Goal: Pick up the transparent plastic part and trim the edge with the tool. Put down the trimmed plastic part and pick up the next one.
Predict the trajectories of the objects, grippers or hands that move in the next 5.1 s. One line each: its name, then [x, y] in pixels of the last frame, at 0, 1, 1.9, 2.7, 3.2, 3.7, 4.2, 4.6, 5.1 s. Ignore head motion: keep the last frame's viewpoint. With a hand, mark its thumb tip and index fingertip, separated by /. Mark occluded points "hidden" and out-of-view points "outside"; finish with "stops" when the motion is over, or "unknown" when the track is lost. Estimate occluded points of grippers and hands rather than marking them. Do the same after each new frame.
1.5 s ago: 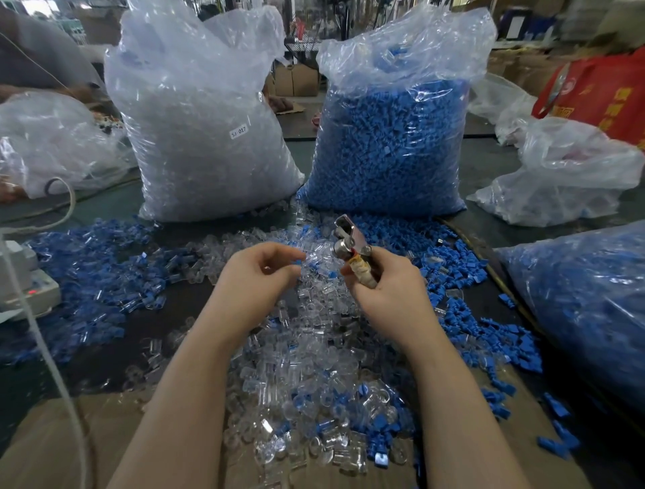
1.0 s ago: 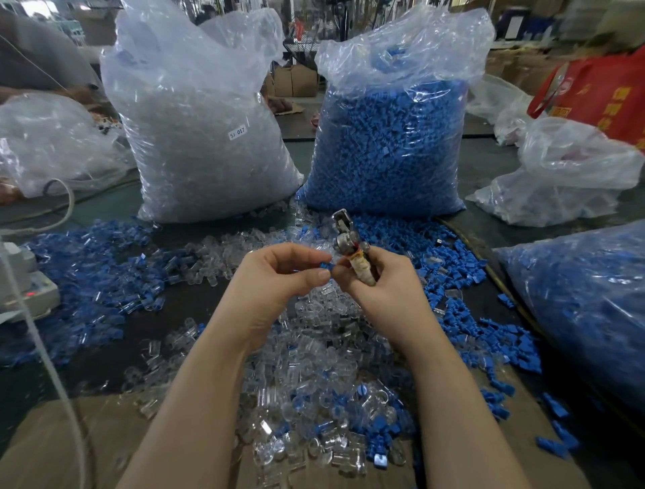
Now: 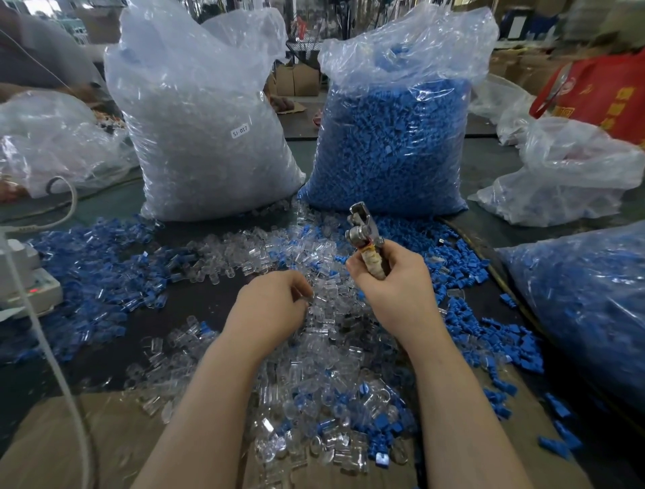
metal pliers with taped handle: [366, 241] [365, 242] [360, 243] [358, 243] [349, 256] [350, 261] [346, 262] [355, 254] [353, 254]
small blue and clear plastic part: hidden hidden hidden [336, 259] [325, 244] [328, 247] [326, 247] [208, 263] hidden
left hand: [303, 298]/[315, 294] [313, 263]/[317, 255] [322, 261]/[322, 258] [337, 262]/[332, 259] [320, 248]/[320, 245] [324, 250]/[325, 246] [323, 248]/[321, 244] [209, 259]/[207, 258] [196, 272]/[202, 263]
right hand: [348, 257]/[355, 269] [347, 259]/[356, 271] [341, 261]/[353, 268] [344, 266]/[343, 268] [342, 281]/[344, 278] [343, 290]/[341, 281] [349, 290]/[342, 284] [354, 280]/[352, 279] [350, 281]/[352, 281]

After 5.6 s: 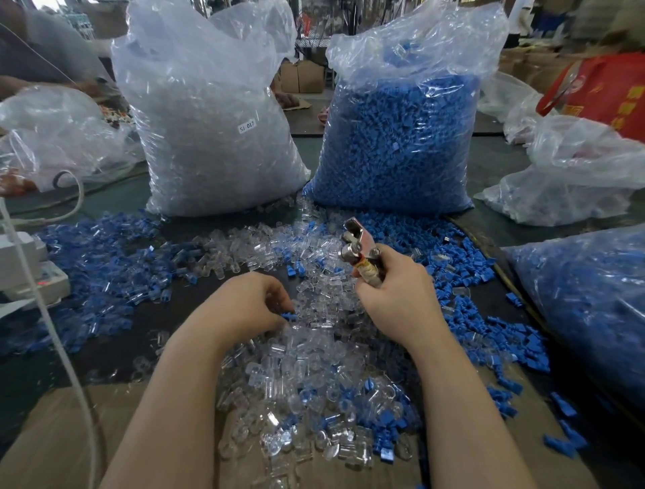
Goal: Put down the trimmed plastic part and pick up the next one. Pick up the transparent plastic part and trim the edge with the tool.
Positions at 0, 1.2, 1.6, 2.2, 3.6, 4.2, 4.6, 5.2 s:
metal pliers with taped handle: [361, 253] [363, 245] [360, 249] [370, 241] [369, 240] [359, 252] stops
small blue and clear plastic part: [288, 317] hidden hidden hidden [344, 249] [342, 236] stops
left hand: [285, 325]/[291, 314] [247, 275]/[248, 263] [267, 284]/[262, 277] [303, 243]/[303, 250] [340, 251]/[337, 250] [336, 243]/[334, 238] stops
right hand: [358, 279]/[358, 277] [347, 260]/[358, 274] [345, 263]/[357, 275] [350, 256]/[359, 269] [355, 261]/[350, 262] [351, 278]/[346, 274] [360, 285]/[350, 280] [360, 284]/[349, 278]

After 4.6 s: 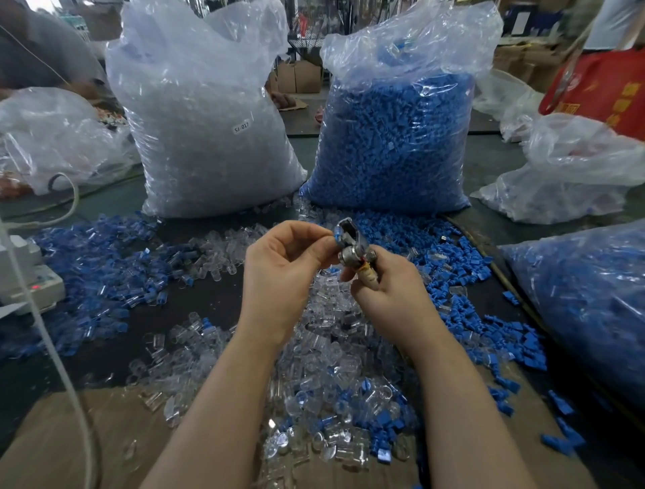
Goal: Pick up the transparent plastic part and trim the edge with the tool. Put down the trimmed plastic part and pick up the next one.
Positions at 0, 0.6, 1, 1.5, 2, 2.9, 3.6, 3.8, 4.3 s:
metal pliers with taped handle: [356, 254] [355, 254] [369, 248] [363, 253] [357, 259] [356, 258] [362, 246] [364, 246] [368, 244]
small blue and clear plastic part: [339, 234] [338, 233] [189, 281] hidden hidden hidden hidden hidden hidden
small blue and clear plastic part: hidden hidden hidden hidden hidden [307, 260] [338, 262] hidden hidden
left hand: [334, 242]/[332, 237] [332, 242]/[332, 237] [181, 276]/[178, 274] [252, 266]/[251, 247] [287, 285]/[297, 278] [301, 266]/[311, 251] [336, 275]/[334, 260] [323, 324]/[316, 303] [331, 283]/[324, 270]
right hand: [358, 284]/[348, 279] [357, 283]/[346, 277] [361, 272]/[362, 275] [358, 273]/[362, 276] [358, 281]/[363, 284] [352, 279]/[358, 280] [340, 263]/[347, 264] [343, 260]/[354, 265] [346, 260]/[355, 260]

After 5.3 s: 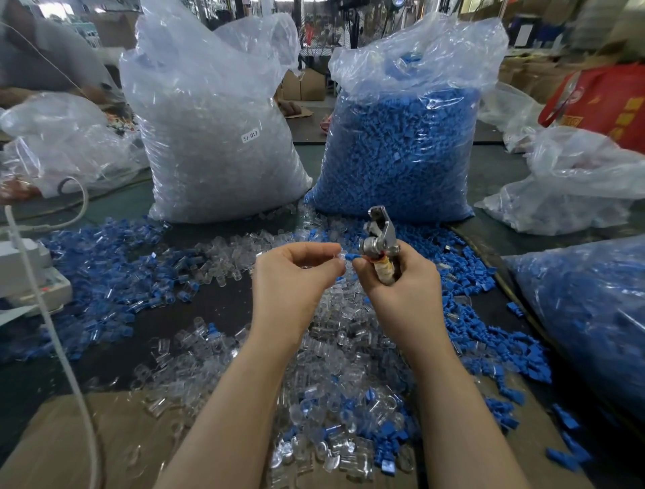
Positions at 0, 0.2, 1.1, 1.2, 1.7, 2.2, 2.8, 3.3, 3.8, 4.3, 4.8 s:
metal pliers with taped handle: [380, 247] [379, 247] [373, 247] [373, 248] [371, 251] [354, 267] [353, 268] [361, 263] [352, 267] [336, 270] [423, 268]
small blue and clear plastic part: [348, 256] [347, 257] [346, 256] [346, 257] [335, 255] [334, 249] [334, 248] [184, 287] hidden hidden hidden
left hand: [344, 262]/[340, 249] [344, 262]/[340, 249] [347, 265]/[344, 253] [347, 266]/[344, 254] [335, 262]/[330, 254] [332, 258]/[331, 248] [332, 257]/[328, 247] [165, 286]/[172, 279] [307, 241]/[307, 255] [329, 248]/[321, 259] [315, 292]/[287, 282]
right hand: [354, 260]/[363, 264] [352, 259]/[362, 263] [348, 261]/[353, 264] [348, 261]/[353, 265] [352, 271]/[348, 268] [342, 289]/[345, 286] [353, 294]/[347, 291] [355, 285]/[358, 289] [353, 290]/[356, 284] [355, 298]/[354, 267] [426, 303]/[455, 296]

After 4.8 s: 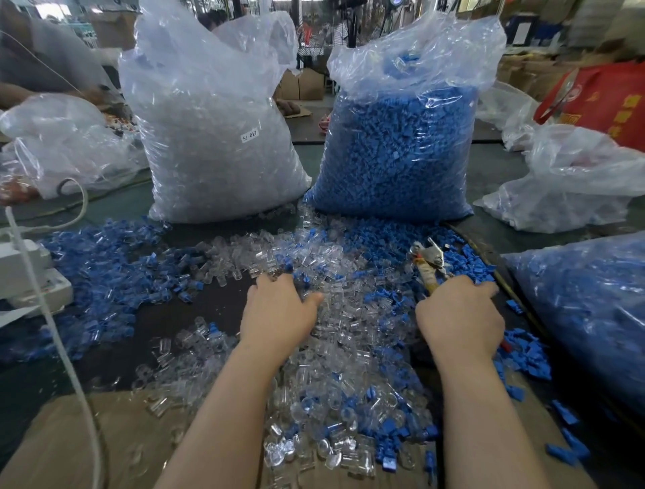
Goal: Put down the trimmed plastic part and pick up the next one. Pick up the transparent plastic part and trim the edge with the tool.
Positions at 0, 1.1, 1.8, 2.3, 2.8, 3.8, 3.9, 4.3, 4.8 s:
metal pliers with taped handle: [427, 266] [374, 283] [368, 263] [371, 246] [368, 276] [351, 284] [354, 282] [358, 281] [373, 234]
small blue and clear plastic part: hidden hidden hidden hidden hidden [328, 280] [326, 281] [331, 278] [339, 266]
left hand: [320, 290]/[291, 281] [337, 295]/[318, 271] [335, 304]/[318, 285] [323, 289]/[327, 278] [322, 285]/[327, 278] [334, 296]/[329, 273] [334, 297]/[321, 275] [334, 291]/[327, 272] [344, 274]/[330, 269]
right hand: [431, 301]/[460, 294] [381, 307]/[396, 311] [364, 284]/[381, 291] [360, 274]/[362, 271] [375, 297]/[386, 303] [371, 307]/[379, 307] [373, 304]/[382, 307] [377, 305]/[387, 303] [356, 263]/[364, 272]

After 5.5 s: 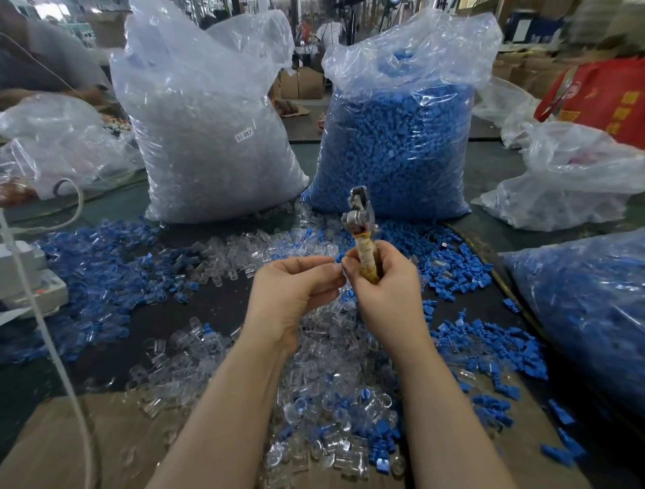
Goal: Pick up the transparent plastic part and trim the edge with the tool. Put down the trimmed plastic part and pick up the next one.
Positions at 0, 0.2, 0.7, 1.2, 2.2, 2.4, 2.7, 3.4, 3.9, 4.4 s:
metal pliers with taped handle: [362, 232] [359, 232] [351, 237] [342, 264] [349, 257] [370, 250] [398, 261] [368, 285] [380, 279] [365, 287]
small blue and clear plastic part: [340, 262] [338, 257] [336, 261] [314, 246] [264, 251] [185, 281] hidden hidden hidden hidden
left hand: [341, 270]/[335, 264] [338, 268]/[333, 262] [334, 267]/[329, 265] [311, 253]/[309, 250] [262, 258]/[259, 253] [173, 276]/[176, 273] [153, 304]/[157, 299] [286, 287]/[292, 273] [308, 301]/[300, 298] [298, 300]/[306, 289]
right hand: [344, 259]/[350, 266] [341, 259]/[347, 268] [340, 269]/[337, 270] [341, 303]/[345, 290] [355, 294]/[352, 284] [369, 278]/[372, 271] [404, 286]/[408, 278] [380, 305]/[393, 307] [389, 299]/[398, 305] [377, 309]/[389, 311]

